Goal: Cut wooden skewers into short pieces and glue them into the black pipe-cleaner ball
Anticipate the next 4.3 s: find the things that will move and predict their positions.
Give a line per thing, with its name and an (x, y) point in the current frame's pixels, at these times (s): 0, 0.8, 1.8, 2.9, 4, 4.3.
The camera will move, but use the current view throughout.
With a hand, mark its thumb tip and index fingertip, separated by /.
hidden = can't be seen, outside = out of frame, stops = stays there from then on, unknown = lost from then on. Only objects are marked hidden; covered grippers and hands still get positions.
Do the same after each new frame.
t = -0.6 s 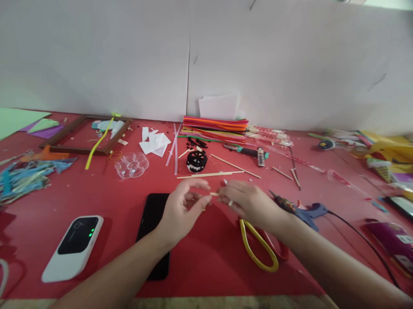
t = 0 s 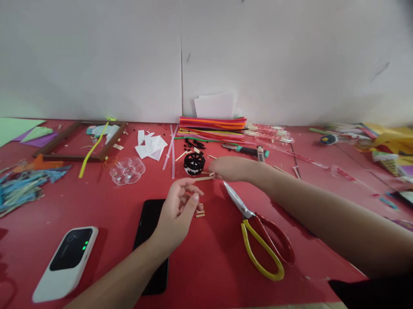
black pipe-cleaner ball: (194, 163) (194, 163) (194, 163) (186, 154) (200, 172) (200, 172)
short wooden skewer: (192, 195) (190, 194) (190, 196) (188, 197) (190, 191) (182, 184)
long wooden skewer: (203, 179) (215, 171) (253, 177) stops
long wooden skewer: (220, 172) (219, 169) (234, 165) stops
left hand: (196, 193)/(195, 186) (195, 191)/(190, 182) (197, 193)/(195, 189) (189, 187)/(188, 186) (200, 194)/(195, 189) (176, 176)/(178, 180)
right hand: (216, 177)/(217, 179) (228, 178)/(226, 173) (234, 155)/(234, 148) (191, 167)/(196, 147) (202, 199)/(195, 201) (204, 192)/(200, 191)

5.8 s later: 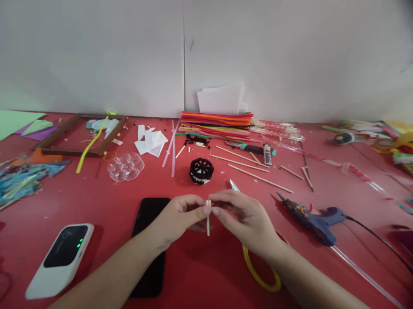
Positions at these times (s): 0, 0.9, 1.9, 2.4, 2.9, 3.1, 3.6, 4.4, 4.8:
short wooden skewer: (208, 219) (209, 221) (210, 207) (216, 208) (204, 200) (206, 202) (208, 206) (204, 197) (197, 186)
left hand: (214, 208)/(212, 212) (212, 209)/(208, 212) (208, 201)/(209, 209) (217, 225)/(212, 222) (213, 213)/(210, 212) (213, 217)/(209, 214) (214, 221)/(209, 217) (212, 208)/(207, 209) (205, 197)/(203, 201)
right hand: (215, 210)/(208, 200) (213, 220)/(207, 201) (217, 208)/(211, 206) (220, 215)/(210, 215) (210, 224)/(205, 208) (213, 225)/(205, 213) (210, 232)/(208, 216) (213, 218)/(211, 201) (268, 255)/(267, 242)

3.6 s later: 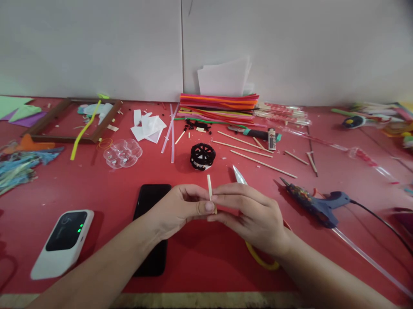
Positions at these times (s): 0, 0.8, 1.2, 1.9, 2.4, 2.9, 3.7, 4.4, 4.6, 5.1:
yellow and red handled scissors: (258, 253) (258, 253) (258, 253) (307, 240) (272, 241) (263, 238) (262, 231) (261, 226) (264, 217) (258, 217)
short wooden skewer: (210, 191) (206, 182) (199, 171) (219, 191) (222, 200) (218, 198) (220, 199) (217, 191) (223, 183) (219, 182)
left hand: (216, 206)/(211, 201) (215, 192)/(210, 194) (207, 182)/(205, 186) (225, 208)/(217, 209) (227, 221)/(220, 221) (225, 219)/(218, 217) (226, 219)/(219, 217) (222, 207)/(215, 209) (206, 196)/(204, 198) (211, 198)/(208, 200)
right hand: (213, 216)/(211, 200) (216, 203)/(214, 185) (270, 237)/(269, 225) (295, 252)/(300, 245) (270, 266)/(270, 244) (256, 254)/(272, 250) unknown

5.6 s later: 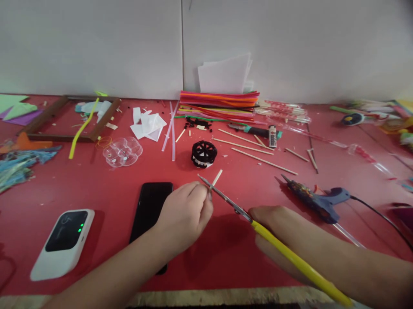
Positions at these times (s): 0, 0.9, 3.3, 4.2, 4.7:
yellow and red handled scissors: (256, 225) (259, 222) (249, 197) (248, 186) (248, 186)
short wooden skewer: (216, 180) (219, 183) (221, 182) (217, 194) (216, 194)
right hand: (260, 238)/(263, 244) (259, 232)/(263, 239) (275, 217)/(261, 219) (224, 196)/(216, 194) (229, 196)/(221, 202)

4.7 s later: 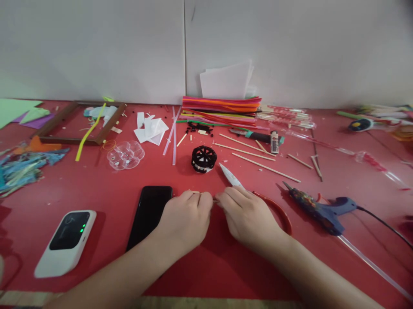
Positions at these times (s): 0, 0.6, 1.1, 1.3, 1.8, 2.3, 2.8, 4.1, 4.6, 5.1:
black pipe-cleaner ball: (204, 159) (204, 159) (204, 159) (204, 159) (204, 159) (204, 159) (204, 159) (204, 159) (200, 158) (189, 178)
blue hot glue gun: (319, 210) (319, 210) (319, 210) (319, 210) (319, 210) (319, 210) (319, 210) outside (336, 158) (299, 182)
short wooden skewer: (214, 200) (214, 203) (224, 190) (226, 190) (247, 167) (261, 153) (266, 156) stops
small cut skewer piece: hidden hidden (206, 190) (211, 192) (210, 196) (197, 177) (200, 195) (200, 195) (200, 195) hidden
left hand: (201, 206)/(204, 208) (198, 210)/(202, 206) (203, 196)/(204, 204) (211, 194)/(215, 199) (213, 198)/(216, 198) (196, 182)/(199, 175) (198, 185)/(200, 177) (207, 194)/(199, 180) (209, 170)/(190, 146) (209, 196)/(187, 158)
right hand: (228, 202)/(219, 208) (227, 207)/(221, 212) (229, 194)/(220, 192) (229, 193)/(221, 189) (239, 179)/(235, 180) (268, 157)/(258, 157) (242, 194)/(233, 191) (399, 180)/(406, 177) (298, 168)/(300, 157) unknown

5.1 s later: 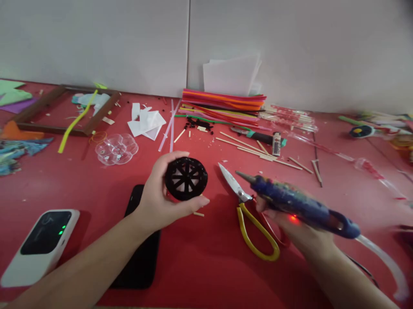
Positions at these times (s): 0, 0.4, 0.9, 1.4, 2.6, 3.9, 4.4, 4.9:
black pipe-cleaner ball: (186, 179) (195, 184) (198, 182) stops
blue hot glue gun: (313, 191) (274, 208) (279, 211) (278, 210) (279, 213) stops
left hand: (207, 200)/(185, 156) (204, 201)/(189, 164) (203, 201)/(199, 165) (203, 202)/(198, 169) (200, 206)/(196, 169) stops

